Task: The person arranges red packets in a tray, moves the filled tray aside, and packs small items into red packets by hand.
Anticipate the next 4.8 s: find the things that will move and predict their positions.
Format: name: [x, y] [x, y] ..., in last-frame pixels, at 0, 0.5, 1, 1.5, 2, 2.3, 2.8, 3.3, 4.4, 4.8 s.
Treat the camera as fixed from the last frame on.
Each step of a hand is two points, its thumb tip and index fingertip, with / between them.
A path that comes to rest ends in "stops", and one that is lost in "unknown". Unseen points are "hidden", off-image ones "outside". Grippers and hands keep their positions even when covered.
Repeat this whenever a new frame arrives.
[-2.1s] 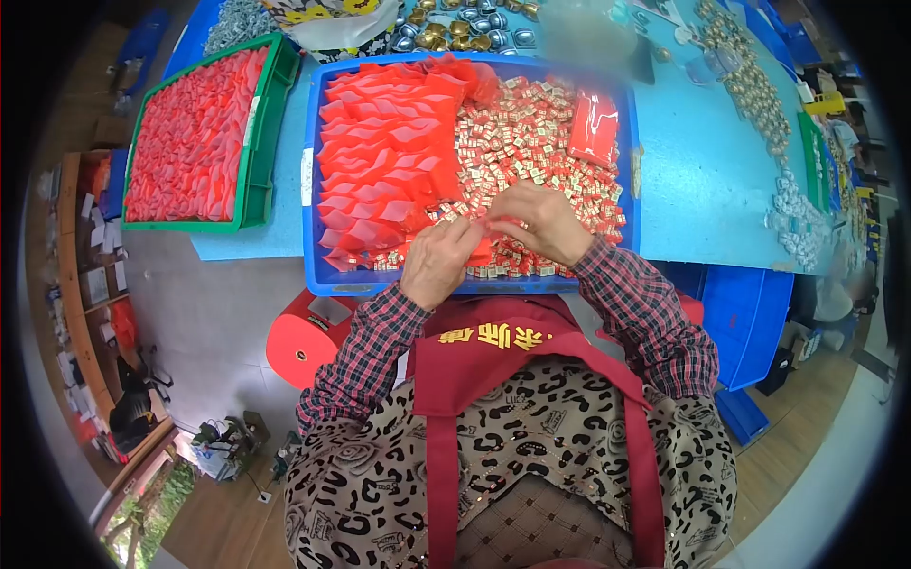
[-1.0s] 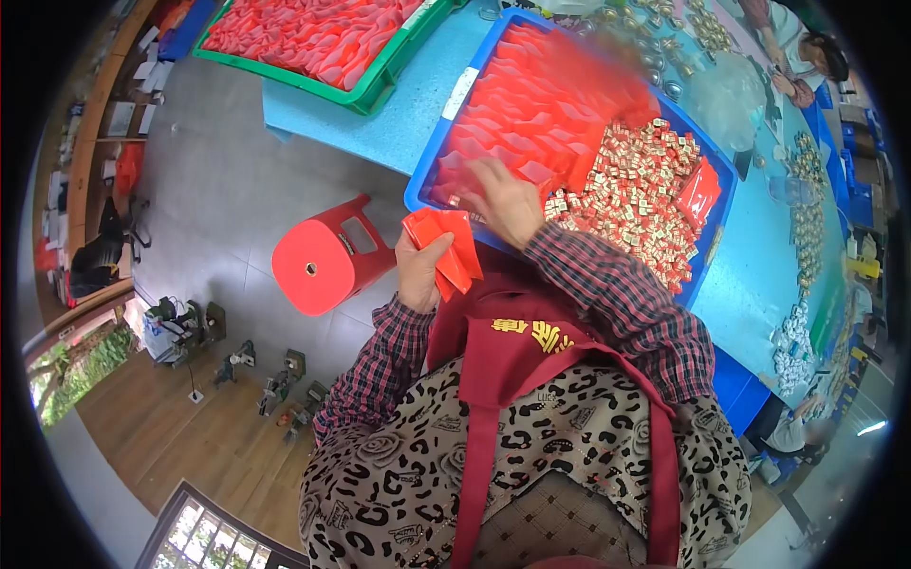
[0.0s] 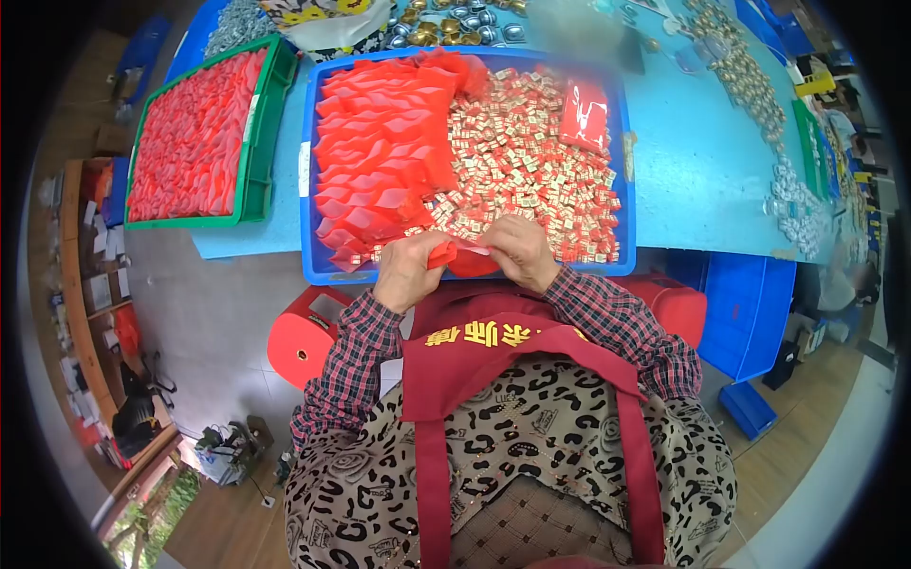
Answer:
stack of flat red packets: [441, 256] [446, 245] [454, 240] [442, 266] [360, 308] [362, 294] [333, 291] [420, 248] [500, 225] [507, 225]
translucent red packet: [474, 257] [470, 225] [457, 215] [448, 240] [367, 231] [354, 235] hidden hidden hidden hidden
left hand: [443, 262]/[449, 241] [439, 251]/[445, 236] [440, 243]/[446, 226] [428, 268]/[437, 246] [364, 304]/[358, 278] [360, 287]/[355, 263] [332, 280]/[327, 262] [425, 237]/[425, 219] [508, 228]/[514, 209] [514, 225]/[515, 210]
right hand: [489, 249]/[486, 240] [499, 176]/[491, 168] [474, 225]/[471, 211] [450, 235]/[447, 224] [384, 238]/[379, 229] [366, 239]/[356, 230] [387, 496]/[374, 500] [431, 254]/[444, 228] [544, 211]/[539, 206] [545, 212]/[540, 207]

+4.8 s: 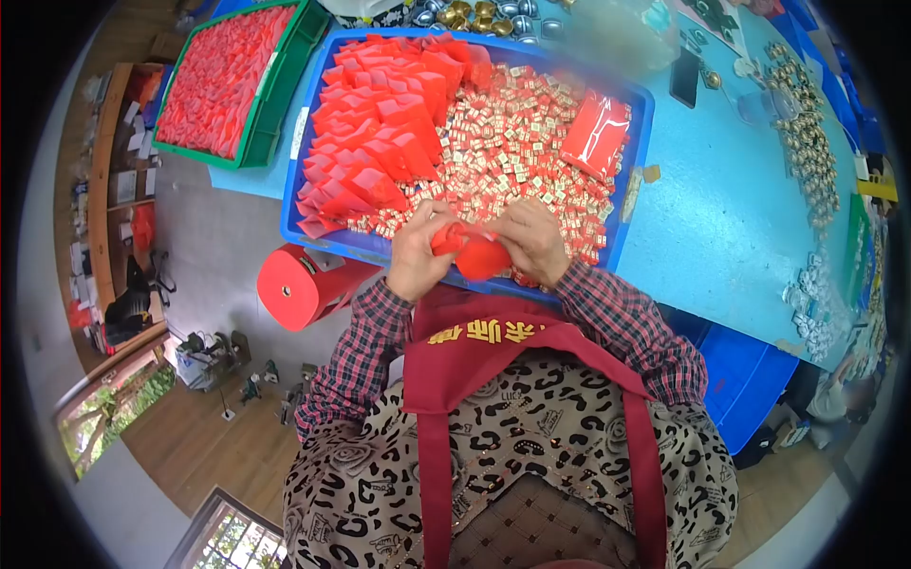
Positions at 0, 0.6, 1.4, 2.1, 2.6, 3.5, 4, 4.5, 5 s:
stack of flat red packets: [447, 239] [391, 261] [398, 274] [326, 298] [324, 284] [348, 271] [365, 285] [379, 308] [428, 274]
translucent red packet: [481, 255] [411, 238] [402, 252] [329, 227] [335, 221] hidden hidden hidden hidden
translucent red packet: hidden hidden hidden hidden hidden [353, 253] [407, 293] [398, 277] [420, 261]
left hand: [456, 240]/[460, 226] [389, 266]/[390, 241] [390, 268]/[397, 256] [325, 294]/[326, 273] [327, 278]/[327, 263] [350, 255]/[349, 238] [383, 278]/[383, 262] [382, 306]/[377, 294] [414, 269]/[414, 254]
right hand: [493, 235]/[487, 229] [465, 263]/[459, 257] [407, 259]/[398, 252] [335, 208]/[333, 202] [345, 216]/[346, 211] [356, 240]/[363, 237] [429, 260]/[425, 255] [442, 203]/[443, 193] [435, 255]/[433, 240]

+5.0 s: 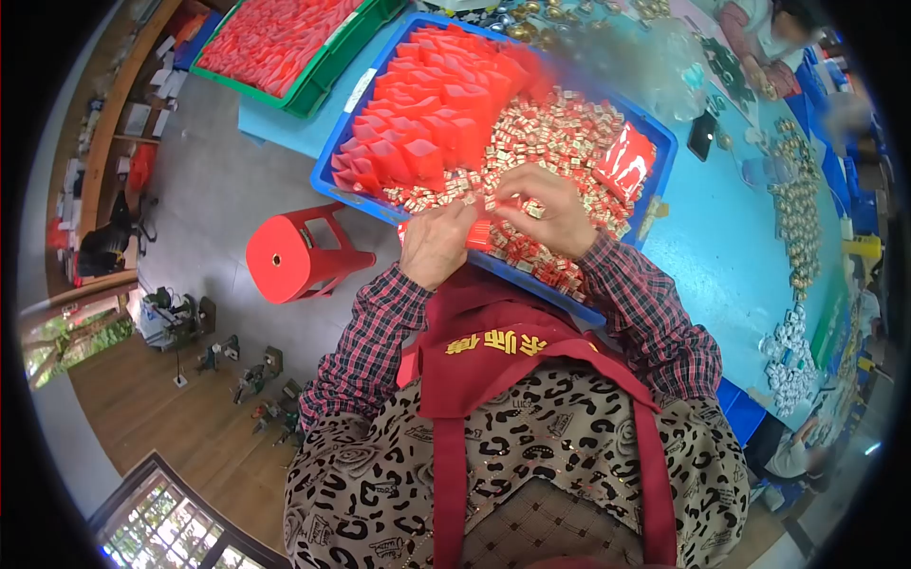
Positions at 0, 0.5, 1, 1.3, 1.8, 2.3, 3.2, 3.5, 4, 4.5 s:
stack of flat red packets: [477, 238] [446, 234] [386, 258] [392, 252] [399, 247] [456, 271] [434, 270] [450, 255] [480, 252] [382, 267]
translucent red packet: [483, 216] [470, 212] [386, 172] [375, 175] hidden hidden hidden hidden hidden hidden
translucent red packet: hidden hidden hidden hidden [480, 236] [488, 283] [461, 252] [462, 232] [495, 227] [432, 194]
left hand: [462, 231]/[469, 215] [452, 235]/[457, 214] [390, 252]/[389, 231] [392, 242]/[386, 227] [412, 234]/[409, 221] [470, 272]/[466, 257] [432, 275]/[439, 258] [444, 255]/[452, 238] [472, 243]/[471, 237] [394, 258]/[391, 237]
right hand: [505, 210]/[506, 196] [483, 209]/[483, 200] [389, 173]/[387, 167] [395, 186]/[403, 173] [493, 220]/[504, 220] [498, 263]/[501, 259] [500, 227]/[498, 219] [512, 233]/[510, 223] [500, 226]/[486, 208] [444, 190]/[439, 180]

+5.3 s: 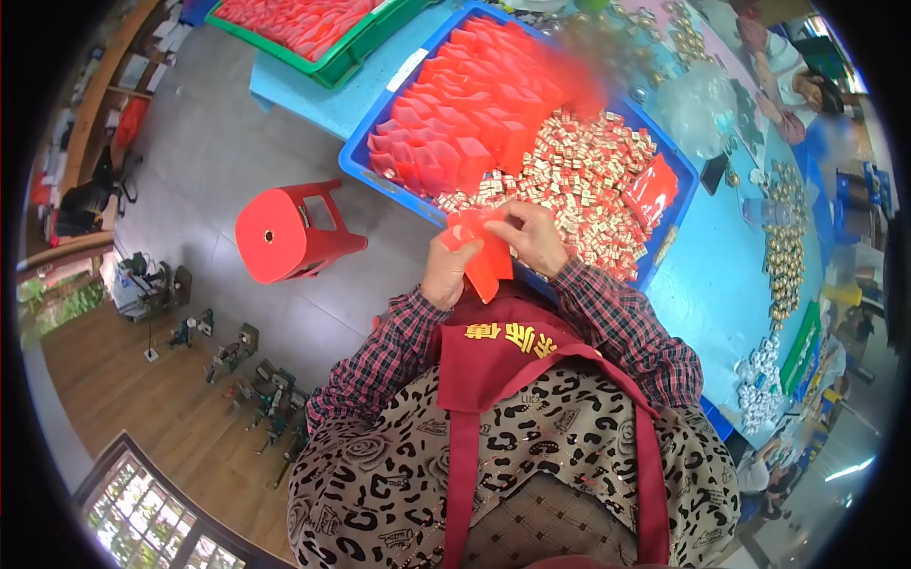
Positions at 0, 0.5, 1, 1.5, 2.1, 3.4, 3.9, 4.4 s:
stack of flat red packets: [477, 263] [511, 261] [510, 259] [532, 240] [430, 261] [505, 254] [531, 268] [484, 233]
translucent red packet: [484, 236] [544, 271] [537, 247] [551, 221] [479, 197] [445, 184] stops
translucent red packet: hidden hidden hidden hidden hidden [504, 231] [533, 245] [560, 244]
left hand: [477, 245]/[475, 226] [517, 260]/[525, 248] [511, 254]/[516, 247] [526, 234]/[543, 218] [451, 254]/[448, 230] [519, 250]/[508, 220] [536, 253]/[530, 235] [538, 257]/[538, 245]
right hand: [493, 229]/[498, 230] [553, 257]/[556, 251] [570, 213]/[567, 206] [560, 226]/[563, 213] [503, 196]/[504, 191] [522, 230]/[525, 234] [549, 235]/[549, 232] [580, 240]/[577, 235]

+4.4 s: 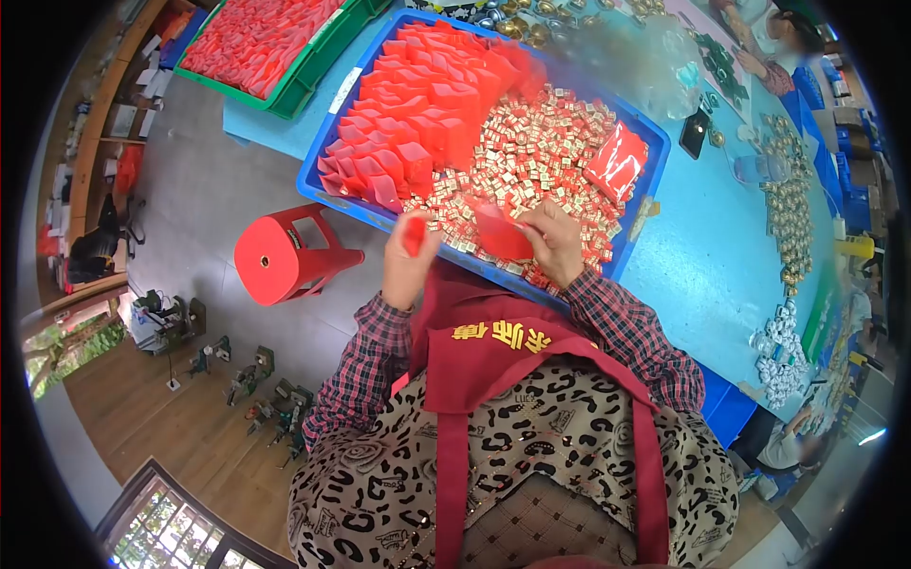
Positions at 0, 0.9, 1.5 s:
stack of flat red packets: [413, 235] [460, 246] [459, 240]
translucent red packet: [501, 233] [477, 223] [473, 217]
left hand: [472, 250]/[470, 238] [453, 246]/[459, 234] [448, 242]/[458, 225]
right hand: [524, 226]/[518, 221] [509, 214]/[517, 207] [501, 216]/[508, 211]

